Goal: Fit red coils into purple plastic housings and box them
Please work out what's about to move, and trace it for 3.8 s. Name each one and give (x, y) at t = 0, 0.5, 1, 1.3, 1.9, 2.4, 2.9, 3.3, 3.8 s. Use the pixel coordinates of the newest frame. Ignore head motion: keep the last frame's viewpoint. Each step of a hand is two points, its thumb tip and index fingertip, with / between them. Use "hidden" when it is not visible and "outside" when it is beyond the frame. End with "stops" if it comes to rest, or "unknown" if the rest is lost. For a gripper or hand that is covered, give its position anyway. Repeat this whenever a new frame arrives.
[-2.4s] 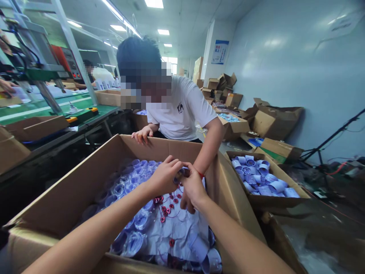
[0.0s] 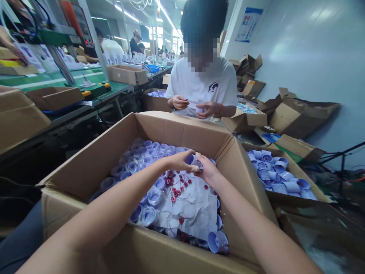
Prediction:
purple plastic housing: (190, 160) (186, 154) (184, 157) (182, 156) (180, 157) (182, 160) (182, 161) (183, 159) (179, 150)
small coil with wire leads: hidden hidden hidden hidden hidden (198, 153) (204, 154) (210, 149) (216, 146)
left hand: (196, 171)/(197, 156) (184, 163)/(187, 150) (181, 165)/(188, 155) (179, 165)/(187, 154) (181, 168)/(186, 155) (180, 172)/(185, 161) (179, 173)/(187, 161) (180, 171)/(189, 158) (178, 160)/(186, 147)
right hand: (195, 152)/(194, 157) (183, 224)/(176, 222) (182, 221)/(179, 222) (184, 221)/(180, 223) (196, 159)/(190, 157) (195, 155)/(197, 155) (202, 153)/(198, 155) (209, 147)/(205, 146) (213, 144)/(211, 142)

